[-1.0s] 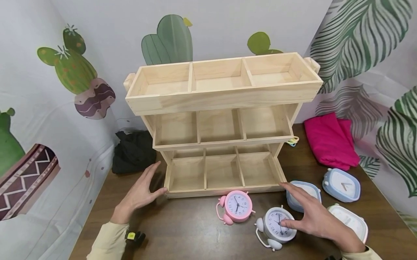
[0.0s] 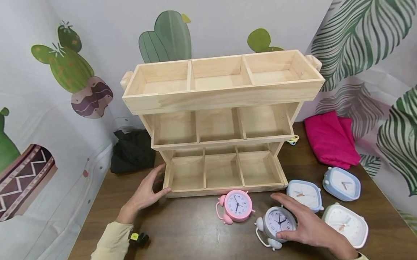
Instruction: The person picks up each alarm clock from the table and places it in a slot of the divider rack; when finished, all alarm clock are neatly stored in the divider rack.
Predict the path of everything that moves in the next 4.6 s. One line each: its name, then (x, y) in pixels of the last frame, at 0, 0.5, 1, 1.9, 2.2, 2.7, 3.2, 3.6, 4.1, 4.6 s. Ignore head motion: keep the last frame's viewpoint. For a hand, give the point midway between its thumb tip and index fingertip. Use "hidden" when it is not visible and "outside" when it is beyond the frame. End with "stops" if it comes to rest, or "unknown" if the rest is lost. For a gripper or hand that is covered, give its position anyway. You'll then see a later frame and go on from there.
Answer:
white twin-bell alarm clock: (279, 225) (279, 225) (278, 225) (278, 225) (279, 225) (280, 218) (280, 201) (275, 192) (272, 178) (269, 168)
right hand: (275, 216) (272, 221) (272, 226) (272, 227) (273, 227) (274, 220) (274, 202) (270, 193) (268, 178) (266, 167)

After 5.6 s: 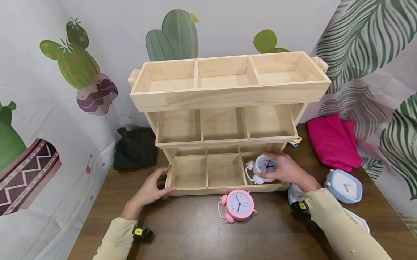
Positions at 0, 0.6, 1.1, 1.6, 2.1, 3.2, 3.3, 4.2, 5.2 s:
right hand: (262, 166) (259, 167) (256, 168) (255, 169) (256, 170) (256, 170) (257, 171) (253, 192) (245, 206)

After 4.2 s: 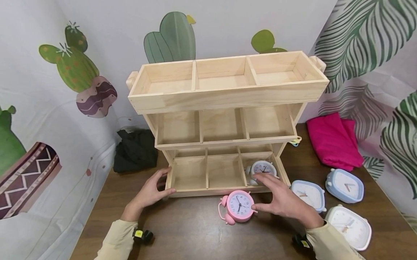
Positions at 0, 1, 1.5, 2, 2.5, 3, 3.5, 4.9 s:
right hand: (253, 192) (246, 207) (243, 210) (240, 213) (237, 212) (236, 212) (236, 213) (235, 210)

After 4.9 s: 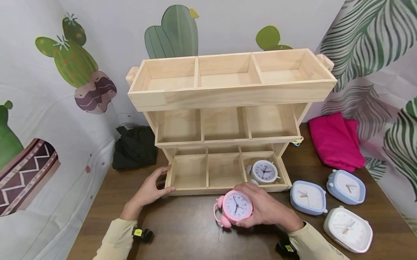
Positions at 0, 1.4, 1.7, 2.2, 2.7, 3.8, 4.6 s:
pink twin-bell alarm clock: (237, 207) (233, 178) (232, 172) (229, 169) (228, 170) (226, 172) (227, 175)
right hand: (235, 210) (233, 180) (231, 174) (229, 170) (227, 172) (225, 176) (225, 175)

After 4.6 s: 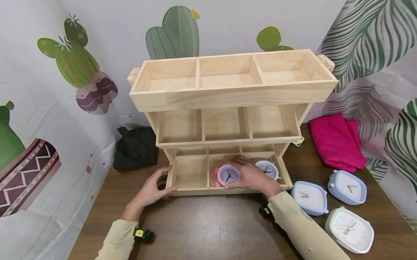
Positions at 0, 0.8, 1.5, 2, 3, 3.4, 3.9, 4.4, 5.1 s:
right hand: (226, 176) (229, 176) (245, 177) (258, 179) (284, 184) (291, 186) (300, 188) (303, 190) (302, 194)

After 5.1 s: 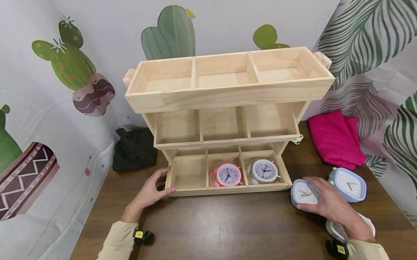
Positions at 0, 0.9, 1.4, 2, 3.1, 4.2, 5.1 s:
light blue square alarm clock: (307, 195) (307, 197) (306, 197) (307, 198) (297, 197) (265, 187) (240, 182)
right hand: (302, 193) (302, 194) (302, 194) (302, 195) (292, 193) (261, 184) (237, 179)

